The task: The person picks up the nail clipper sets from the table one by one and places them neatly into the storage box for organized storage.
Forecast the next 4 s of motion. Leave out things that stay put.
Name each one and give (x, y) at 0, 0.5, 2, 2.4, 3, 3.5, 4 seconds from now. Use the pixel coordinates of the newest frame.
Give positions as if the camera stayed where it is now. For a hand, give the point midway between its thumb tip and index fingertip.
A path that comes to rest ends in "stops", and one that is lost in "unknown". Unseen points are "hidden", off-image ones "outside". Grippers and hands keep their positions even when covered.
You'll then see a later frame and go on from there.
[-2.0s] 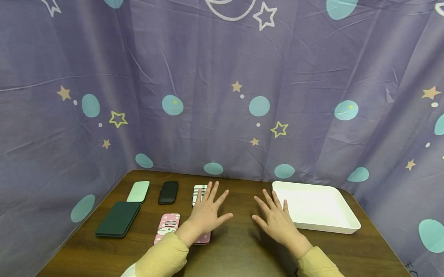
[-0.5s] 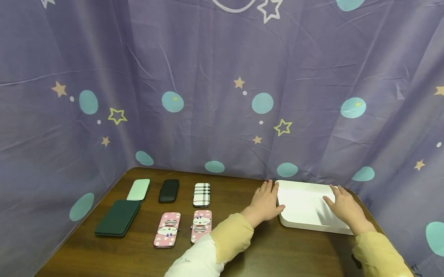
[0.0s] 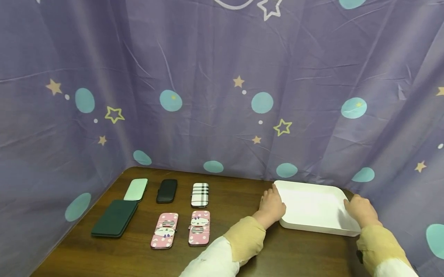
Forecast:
white plastic tray: (319, 208) (318, 207) (314, 210) (310, 212) (301, 214) (293, 216) (287, 219)
left hand: (273, 193) (271, 198) (266, 208) (263, 210) (254, 212) (246, 215) (239, 218)
right hand: (346, 200) (347, 206) (346, 207) (342, 210) (335, 213) (326, 216) (322, 218)

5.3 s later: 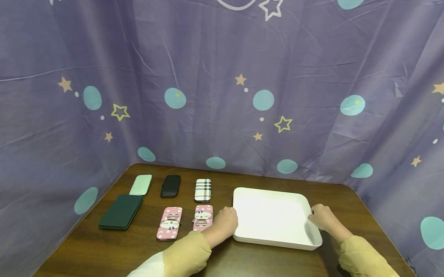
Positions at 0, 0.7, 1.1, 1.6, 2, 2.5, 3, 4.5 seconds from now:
white plastic tray: (275, 218) (267, 220) (264, 222) (260, 224) (258, 226) (257, 229) (256, 229) (254, 227)
left hand: (227, 218) (219, 221) (216, 224) (211, 225) (209, 227) (204, 210) (200, 205) (197, 213)
right hand: (308, 218) (299, 220) (296, 220) (293, 221) (292, 225) (292, 226) (290, 227) (287, 224)

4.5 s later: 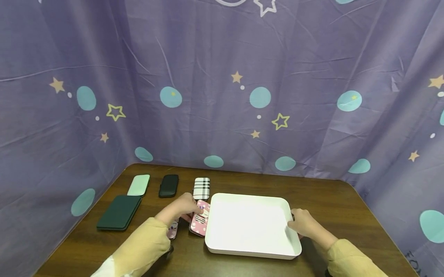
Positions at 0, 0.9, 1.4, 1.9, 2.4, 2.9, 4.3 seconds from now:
pink cartoon nail clipper case: (201, 218) (198, 201) (209, 190) (226, 188) (243, 191) (256, 199) (274, 224)
left hand: (195, 212) (190, 194) (200, 183) (219, 181) (235, 186) (248, 193) (265, 217)

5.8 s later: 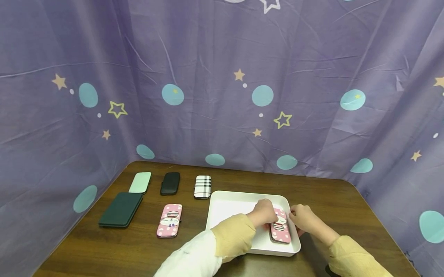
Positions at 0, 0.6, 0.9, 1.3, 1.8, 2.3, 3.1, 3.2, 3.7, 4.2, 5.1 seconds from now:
left hand: (267, 218) (266, 219) (267, 219) (267, 221) (260, 211) (247, 215) (228, 208) (224, 207) (197, 196) (175, 197) (161, 205)

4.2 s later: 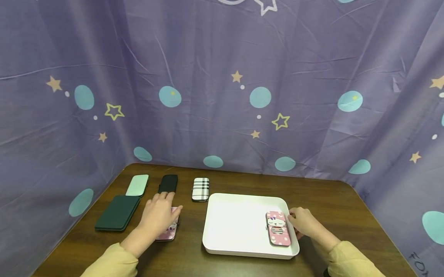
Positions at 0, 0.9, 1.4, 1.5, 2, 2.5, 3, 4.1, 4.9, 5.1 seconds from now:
pink cartoon nail clipper case: (167, 224) (167, 223) (167, 223) (167, 223) (167, 223) (168, 223) (169, 222) (179, 211) (199, 201) (205, 200)
left hand: (173, 200) (158, 208) (162, 214) (162, 214) (162, 214) (162, 214) (163, 214) (173, 204) (193, 193) (199, 192)

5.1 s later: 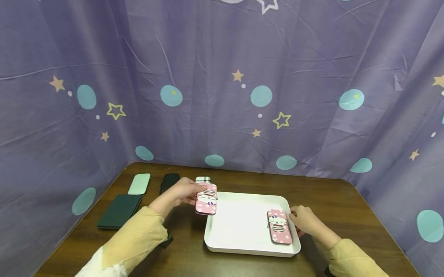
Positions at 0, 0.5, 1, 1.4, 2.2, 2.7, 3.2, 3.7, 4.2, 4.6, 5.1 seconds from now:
pink cartoon nail clipper case: (206, 199) (219, 195) (231, 196) (236, 199) (250, 212) (253, 218) (254, 221) stops
left hand: (200, 191) (212, 187) (223, 188) (229, 191) (241, 204) (246, 210) (246, 210) (245, 212) (246, 215) (244, 215) (242, 212)

